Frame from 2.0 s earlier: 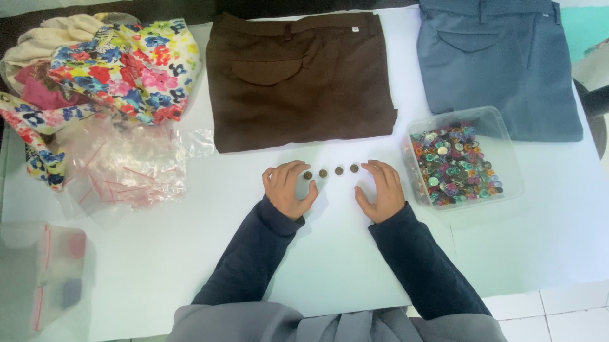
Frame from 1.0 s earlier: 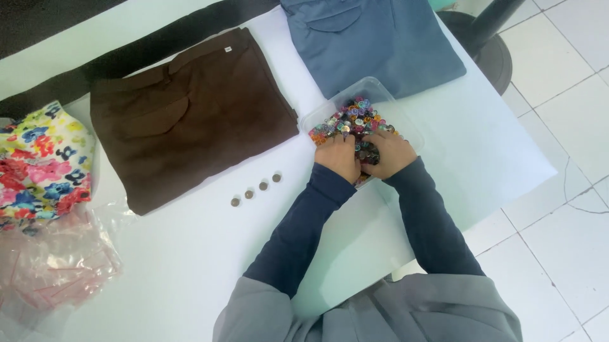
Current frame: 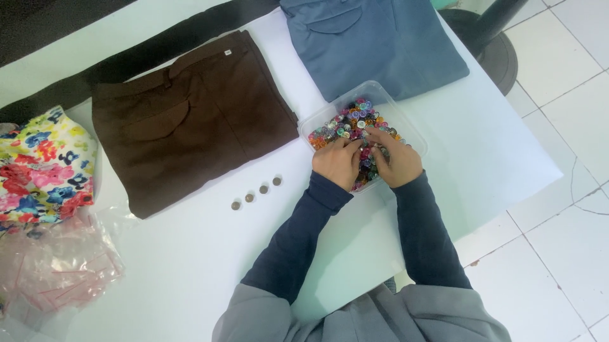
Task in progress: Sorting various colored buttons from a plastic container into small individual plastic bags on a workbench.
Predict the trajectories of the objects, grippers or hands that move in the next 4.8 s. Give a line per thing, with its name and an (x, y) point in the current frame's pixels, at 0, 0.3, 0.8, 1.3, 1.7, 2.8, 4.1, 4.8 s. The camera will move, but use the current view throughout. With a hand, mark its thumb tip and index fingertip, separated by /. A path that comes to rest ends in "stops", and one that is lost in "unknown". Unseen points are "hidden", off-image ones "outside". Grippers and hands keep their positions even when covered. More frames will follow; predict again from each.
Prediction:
small dark brown button: hidden hidden (362, 149) (315, 182) (251, 225) (226, 212) (228, 210) (224, 213)
left hand: (358, 151)/(361, 144) (356, 154)/(362, 147) (361, 153)/(364, 148) (318, 187)/(316, 177) (248, 231)/(244, 225) (220, 220)/(216, 212) (222, 220)/(220, 214) (219, 221)/(212, 212)
right hand: (373, 149)/(366, 131) (365, 153)/(366, 143) (366, 152)/(368, 149) (321, 183)/(316, 185) (250, 226)/(247, 229) (230, 215)/(230, 204) (240, 206)/(238, 198) (243, 206)/(240, 196)

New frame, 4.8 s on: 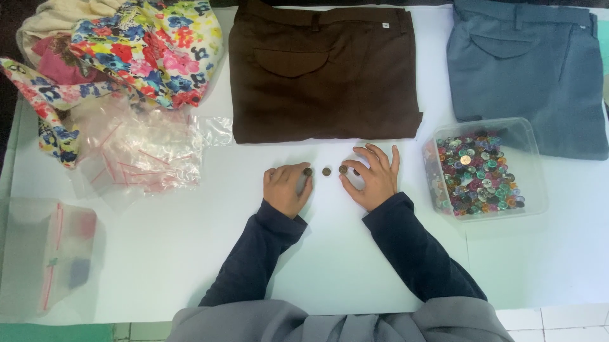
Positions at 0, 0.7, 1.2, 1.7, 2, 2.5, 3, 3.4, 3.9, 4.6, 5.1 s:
left hand: (309, 177)/(308, 167) (311, 179)/(306, 166) (311, 179)/(305, 165) (311, 179)/(305, 166) (310, 178)/(305, 166) (311, 179)/(304, 164) (353, 220)/(355, 216) (454, 217)/(463, 207) (456, 204)/(456, 185) (474, 184)/(476, 173) (478, 192)/(485, 171)
right hand: (341, 175)/(344, 165) (354, 179)/(359, 164) (358, 175)/(362, 165) (372, 174)/(375, 165) (373, 175)/(377, 165) (371, 177)/(377, 155) (376, 221)/(376, 207) (466, 227)/(469, 217) (457, 207)/(468, 176) (493, 187)/(497, 174) (502, 183)/(495, 170)

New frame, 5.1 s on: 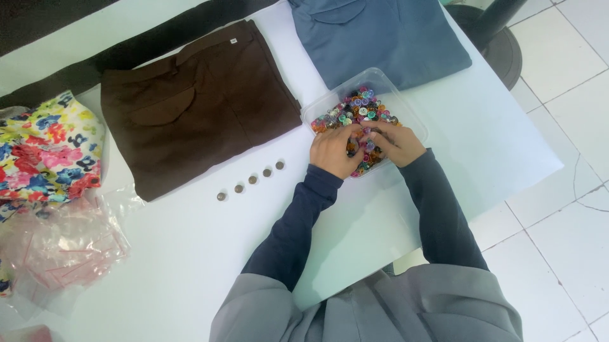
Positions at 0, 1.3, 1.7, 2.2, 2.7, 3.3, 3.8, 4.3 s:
small dark brown button: hidden (327, 160) (267, 195) (264, 192) stops
left hand: (362, 148)/(359, 129) (323, 160)/(319, 166) (262, 196)/(263, 199) (260, 193)/(260, 194) (259, 193)/(258, 193) (261, 194)/(258, 194) (298, 192)/(293, 184) (352, 141)/(351, 135)
right hand: (373, 133)/(365, 124) (327, 168)/(326, 161) (269, 198)/(266, 197) (265, 196)/(262, 194) (264, 195)/(260, 191) (266, 197)/(262, 190) (303, 186)/(297, 178) (362, 158)/(359, 135)

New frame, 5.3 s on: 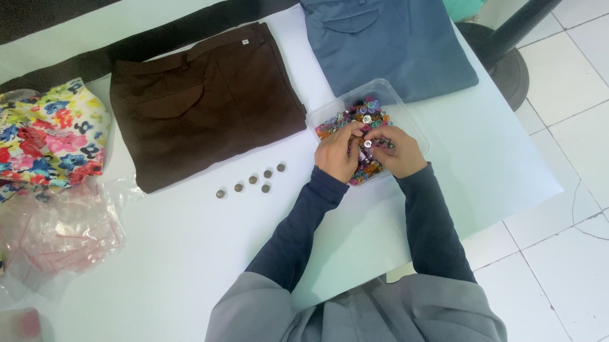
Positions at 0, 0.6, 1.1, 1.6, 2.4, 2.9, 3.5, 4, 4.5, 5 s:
small dark brown button: (367, 143) (361, 140) (320, 168) (251, 198) (246, 199) stops
left hand: (354, 140)/(361, 127) (358, 143)/(362, 132) (319, 174)/(320, 171) (247, 207)/(245, 206) (245, 204)/(243, 201) (246, 206)/(242, 199) (231, 199)/(220, 186) (231, 193)/(227, 187) (230, 196)/(221, 184) (219, 201)/(214, 193)
right hand: (370, 149)/(367, 136) (363, 142)/(363, 138) (323, 171)/(319, 167) (254, 203)/(249, 197) (258, 197)/(255, 192) (259, 198)/(255, 193) (264, 183)/(259, 175) (257, 181)/(255, 172) (263, 180)/(259, 167) (272, 178)/(271, 169)

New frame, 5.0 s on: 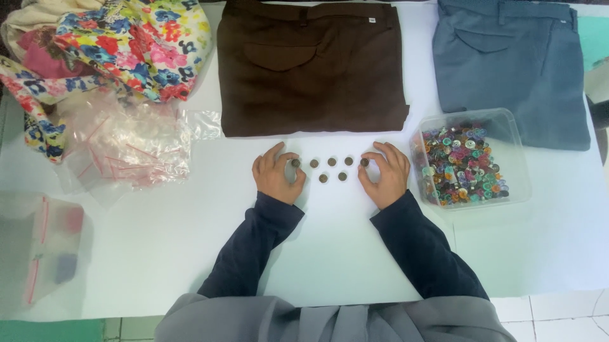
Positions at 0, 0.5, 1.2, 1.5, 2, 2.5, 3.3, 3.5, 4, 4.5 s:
left hand: (297, 170)/(296, 160) (300, 171)/(296, 158) (321, 180)/(316, 174) (320, 180)/(320, 178) (314, 179)/(317, 180) (320, 187)/(321, 182) (299, 192)/(296, 173) (256, 205)/(247, 187) (208, 173)/(202, 150) (215, 166)/(209, 145)
right hand: (360, 167)/(362, 158) (360, 166)/(364, 157) (338, 181)/(345, 175) (340, 181)/(342, 179) (340, 181)/(339, 179) (340, 181)/(338, 178) (310, 216)/(305, 210) (288, 218)/(281, 211) (210, 169)/(200, 147) (214, 165)/(214, 146)

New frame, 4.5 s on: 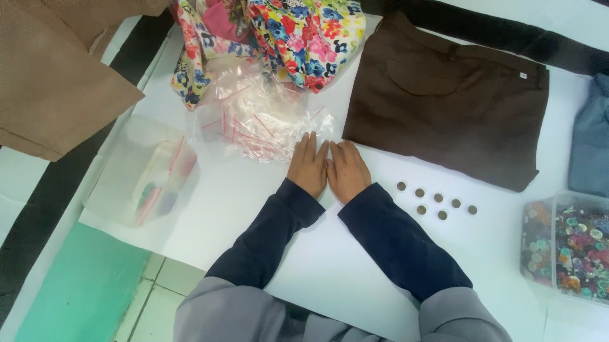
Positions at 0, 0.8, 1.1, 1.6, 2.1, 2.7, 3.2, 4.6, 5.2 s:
small clear zip bag: (320, 126) (383, 203) (424, 208) (411, 161) (424, 178) (415, 187) (413, 193) (404, 193) (395, 175)
left hand: (324, 161)/(326, 141) (383, 218)/(384, 205) (412, 203)/(415, 205) (401, 175)/(392, 168) (432, 206)/(420, 182) (438, 216)/(407, 193) (423, 210)/(430, 200) (422, 201)/(431, 183) (413, 176)/(404, 146)
right hand: (327, 161)/(332, 144) (404, 220)/(398, 219) (459, 216)/(453, 214) (426, 208)/(447, 203) (437, 203)/(436, 205) (432, 206)/(436, 209) (437, 204)/(443, 203) (423, 220)/(420, 202) (398, 212)/(401, 189)

